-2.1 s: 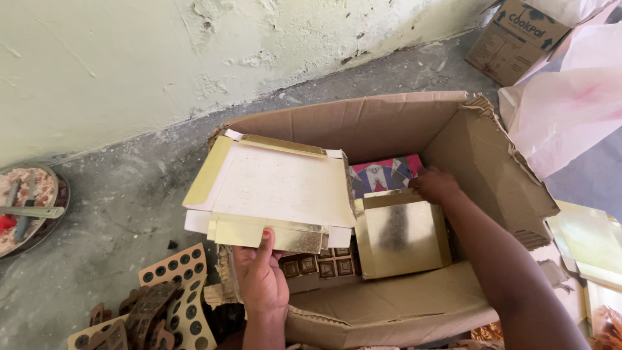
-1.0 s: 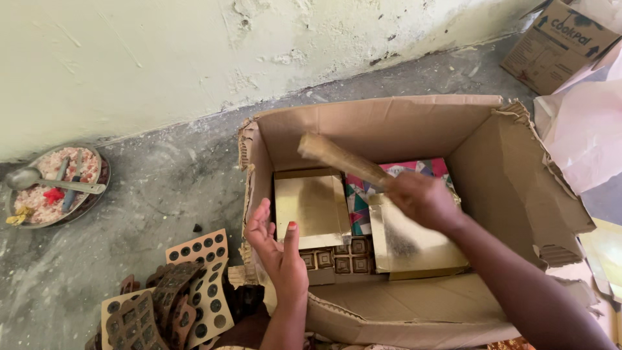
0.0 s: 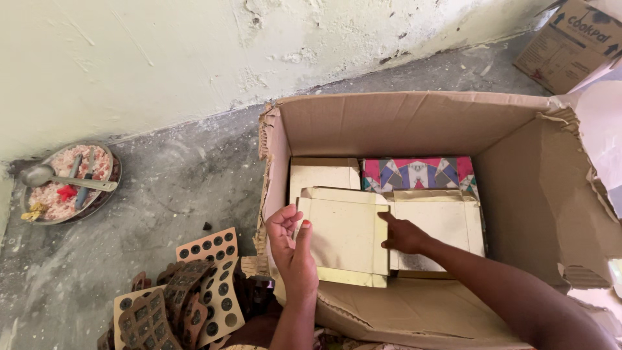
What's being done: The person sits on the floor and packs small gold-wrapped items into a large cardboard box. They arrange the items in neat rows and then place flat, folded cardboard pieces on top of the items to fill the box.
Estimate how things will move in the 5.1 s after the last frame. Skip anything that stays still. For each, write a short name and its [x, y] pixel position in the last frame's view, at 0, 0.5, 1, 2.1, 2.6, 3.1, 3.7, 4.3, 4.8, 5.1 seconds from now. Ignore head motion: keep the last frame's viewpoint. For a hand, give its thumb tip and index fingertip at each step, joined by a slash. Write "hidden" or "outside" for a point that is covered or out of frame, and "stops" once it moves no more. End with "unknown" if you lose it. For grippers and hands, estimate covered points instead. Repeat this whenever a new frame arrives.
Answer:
flattened gold box with white inside: [342, 235] [335, 233] [344, 222] stops
bunch of flat gold card sheets: hidden hidden hidden hidden [567, 280] [567, 280] [567, 280] outside outside [615, 306]
left hand: [306, 223]/[294, 209] [311, 224]/[300, 212] [312, 223]/[305, 213] [325, 224]/[320, 215] [378, 256]/[373, 246] [362, 259]/[359, 259] [355, 256]/[353, 255] stops
right hand: [381, 246]/[378, 213] [388, 247]/[366, 227] [404, 238]/[397, 195] [396, 239]/[378, 218] outside [557, 290]/[596, 300] [553, 288]/[564, 264] outside outside outside

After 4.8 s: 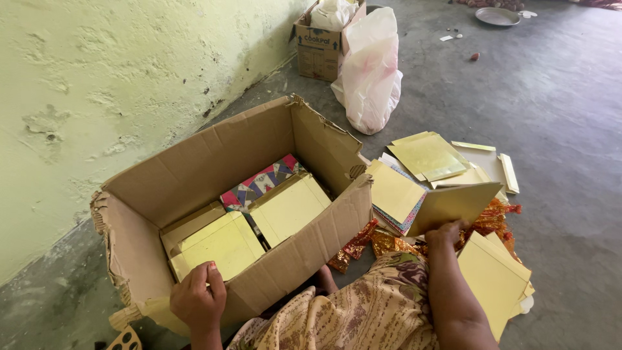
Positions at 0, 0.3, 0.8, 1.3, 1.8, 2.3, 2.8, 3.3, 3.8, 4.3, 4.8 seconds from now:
bunch of flat gold card sheets: [453, 207] [419, 195] [426, 178] [407, 200] [409, 198] [502, 253] [506, 262] [531, 248] stops
flattened gold box with white inside: [465, 178] [465, 178] [465, 178] [465, 178] [465, 178] [465, 178] [465, 178] [477, 184] [472, 189] [431, 213] [429, 244]
left hand: [208, 264]/[211, 265] [207, 266]/[209, 266] [206, 266]/[209, 267] [206, 267]/[209, 267] [207, 267]/[208, 266] [206, 263]/[208, 263] [301, 268]/[294, 249] [300, 263]/[298, 254] [297, 261]/[294, 251] [334, 280]/[315, 259] [359, 290]/[318, 255]
right hand: [463, 215]/[451, 207] [441, 201]/[441, 198] [439, 197]/[442, 188] [411, 211]/[409, 215] [406, 210]/[405, 215] [513, 264]/[512, 262] [497, 252]/[516, 243] [439, 204]/[446, 197] [455, 223]/[452, 224] [469, 238]/[468, 230] [467, 275]/[463, 269]

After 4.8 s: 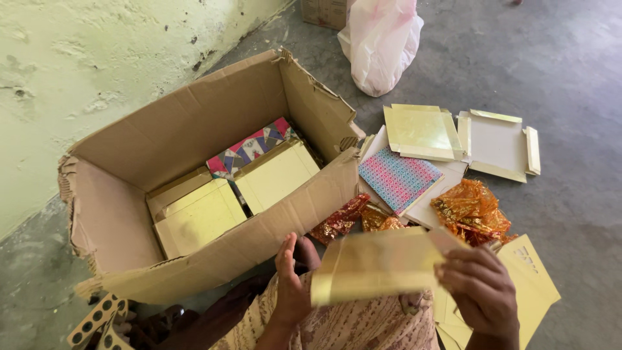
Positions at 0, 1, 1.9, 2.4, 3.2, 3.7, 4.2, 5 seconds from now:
flattened gold box with white inside: [384, 263] [368, 241] [284, 314] [195, 269] [3, 259] outside outside outside
flattened gold box: [422, 131] [420, 140] [416, 156] [360, 166] [224, 190] [245, 233] [197, 255] [162, 185]
left hand: [331, 274]/[291, 236] [336, 270]/[335, 259] [329, 278]/[328, 272] [270, 270]/[273, 268] [96, 293]/[100, 261] [118, 288]/[117, 264] [85, 294]/[104, 255] [69, 312]/[73, 281]
right hand: [442, 278]/[439, 270] [393, 172]/[403, 158] [396, 185]/[404, 168] unknown

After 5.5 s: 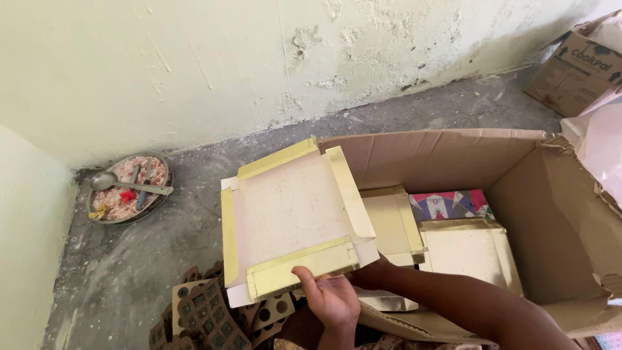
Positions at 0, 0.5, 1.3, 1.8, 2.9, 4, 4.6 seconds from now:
flattened gold box with white inside: [294, 215] [297, 215] [353, 204] [438, 218] [449, 223] [459, 220] [456, 219]
flattened gold box: [382, 226] [381, 225] [367, 226] [359, 227] stops
left hand: [294, 275]/[301, 246] [295, 273]/[308, 254] [348, 254]/[354, 245] [388, 255]/[362, 225] [389, 260]/[392, 252] [390, 259]/[394, 255] [392, 262]/[380, 248]
right hand: [340, 268]/[336, 255] [368, 271]/[367, 267] [439, 177]/[419, 194] [485, 200]/[487, 195] [458, 284]/[449, 268] [444, 268]/[427, 256] [457, 241]/[448, 213]

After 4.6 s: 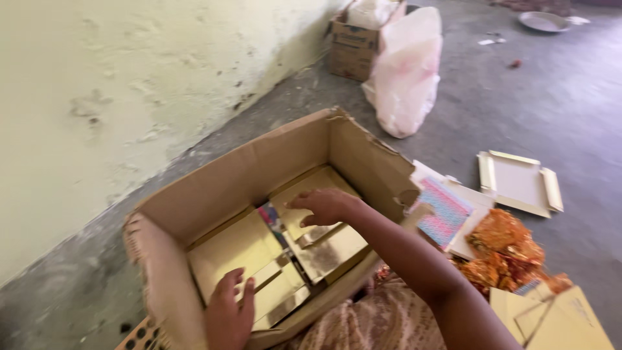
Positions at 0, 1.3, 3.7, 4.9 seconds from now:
white card tray with gold flaps: [518, 182] [518, 182] [525, 187] [236, 237]
left hand: [250, 279]/[240, 270] [229, 294]/[218, 283] unknown
right hand: [305, 226]/[290, 206] [471, 242]/[472, 246] [515, 207]/[528, 209] [264, 198]/[261, 174]

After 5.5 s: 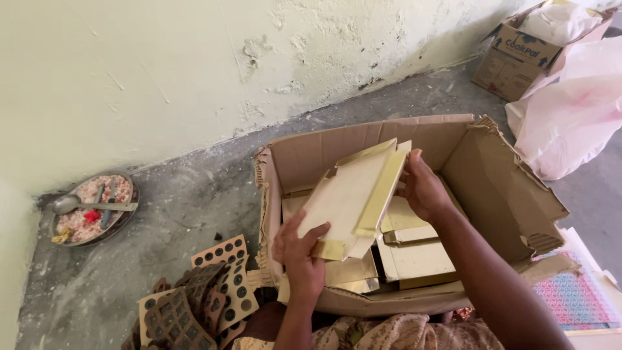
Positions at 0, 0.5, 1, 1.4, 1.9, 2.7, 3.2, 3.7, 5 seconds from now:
white card tray with gold flaps: [352, 201] [345, 204] [341, 209] [348, 217] [334, 201] [342, 211] [357, 221] [366, 213] [367, 215]
left hand: [324, 242]/[330, 228] [320, 246]/[305, 219] [323, 243]/[295, 212] [312, 250]/[300, 212] [311, 240]/[289, 215] [311, 240]/[295, 219] [311, 240]/[295, 219] [312, 239]/[299, 219] [336, 246]/[336, 237]
right hand: [413, 152]/[391, 150] [393, 189]/[395, 158] [391, 194]/[391, 164] [388, 205]/[392, 164] [378, 191]/[371, 189] [385, 229]/[385, 224] [399, 233]/[400, 231] [393, 227]/[394, 227] [379, 269]/[369, 253]

